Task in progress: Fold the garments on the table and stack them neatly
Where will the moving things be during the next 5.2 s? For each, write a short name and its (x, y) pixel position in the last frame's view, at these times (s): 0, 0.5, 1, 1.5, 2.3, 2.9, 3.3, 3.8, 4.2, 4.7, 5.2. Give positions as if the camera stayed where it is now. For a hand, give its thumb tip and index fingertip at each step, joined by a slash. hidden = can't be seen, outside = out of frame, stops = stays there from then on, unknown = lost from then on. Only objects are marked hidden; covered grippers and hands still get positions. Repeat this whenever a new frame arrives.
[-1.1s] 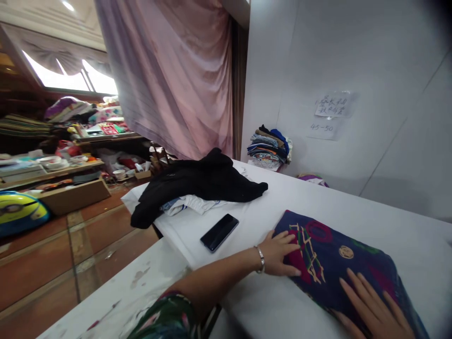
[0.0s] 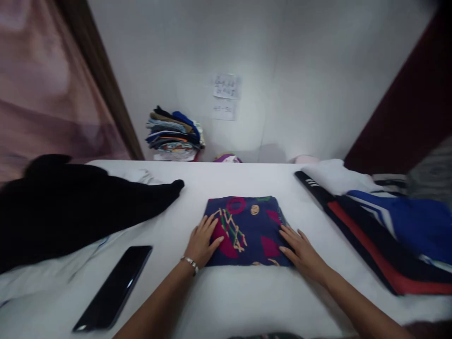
navy patterned garment: (245, 231) (245, 231) (245, 231) (242, 229) (250, 222) (268, 225) (342, 150) (355, 172) (358, 171) (357, 165) (353, 168)
left hand: (221, 236)/(219, 218) (229, 219)/(224, 207) (223, 219)/(221, 213) unknown
right hand: (282, 246)/(277, 231) (257, 212)/(258, 201) (265, 206)/(266, 199) (277, 219)/(276, 209) (264, 257)/(247, 259) (293, 223)/(286, 219) (371, 150)/(363, 146) (374, 180)/(374, 181) (321, 183)/(327, 167) (334, 163)/(332, 158) (321, 171)/(324, 165)

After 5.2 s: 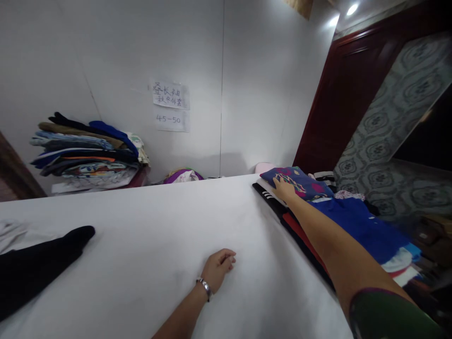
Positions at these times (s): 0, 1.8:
left hand: (236, 256)/(236, 257) outside

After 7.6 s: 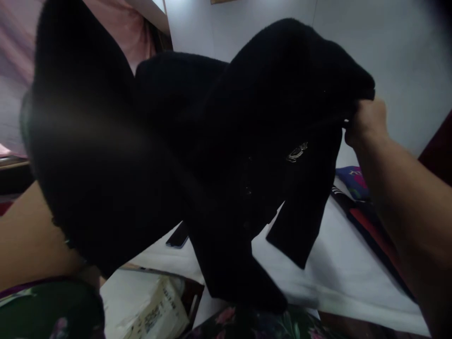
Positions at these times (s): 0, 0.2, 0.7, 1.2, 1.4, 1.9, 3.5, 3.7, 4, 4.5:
black blazer with crest: (212, 155) (221, 167) (241, 190) (256, 209) (258, 213) (264, 213) (260, 236) (262, 227) (265, 229) (266, 229)

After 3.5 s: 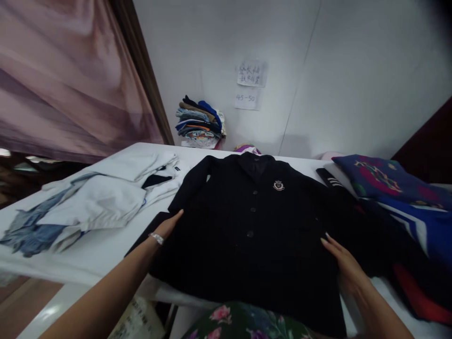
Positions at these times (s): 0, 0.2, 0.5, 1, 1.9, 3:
right hand: (321, 238)/(320, 234) (323, 239)/(326, 231) (323, 240)/(324, 234) (325, 248)/(327, 239) (276, 238)/(273, 223) (294, 215)/(295, 208)

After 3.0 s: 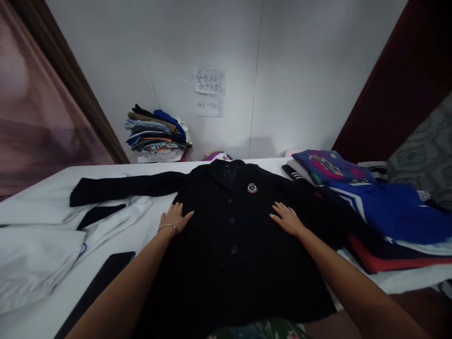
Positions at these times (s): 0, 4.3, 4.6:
black blazer with crest: (233, 240) hidden (215, 241)

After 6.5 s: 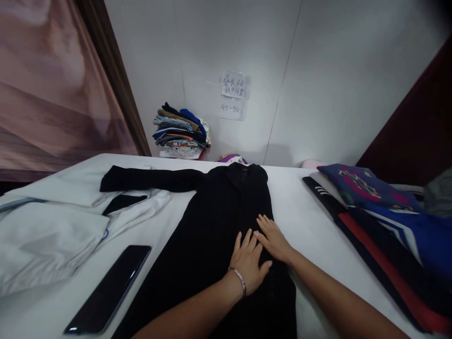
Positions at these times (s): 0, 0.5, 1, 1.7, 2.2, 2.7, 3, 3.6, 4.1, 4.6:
left hand: (273, 264)/(267, 240) (270, 262)/(263, 240) (270, 263)/(264, 241) (272, 262)/(264, 241) (267, 269)/(264, 248) (242, 235)/(238, 233) (239, 241)/(234, 249) (237, 247)/(231, 253) stops
right hand: (254, 233)/(254, 220) (266, 188)/(266, 184) (256, 182)/(261, 180) (248, 202)/(252, 193) (258, 244)/(253, 229) (263, 245)/(258, 230) (261, 209)/(263, 198) (254, 187)/(257, 183) (242, 185)/(249, 184) (240, 187)/(239, 188)

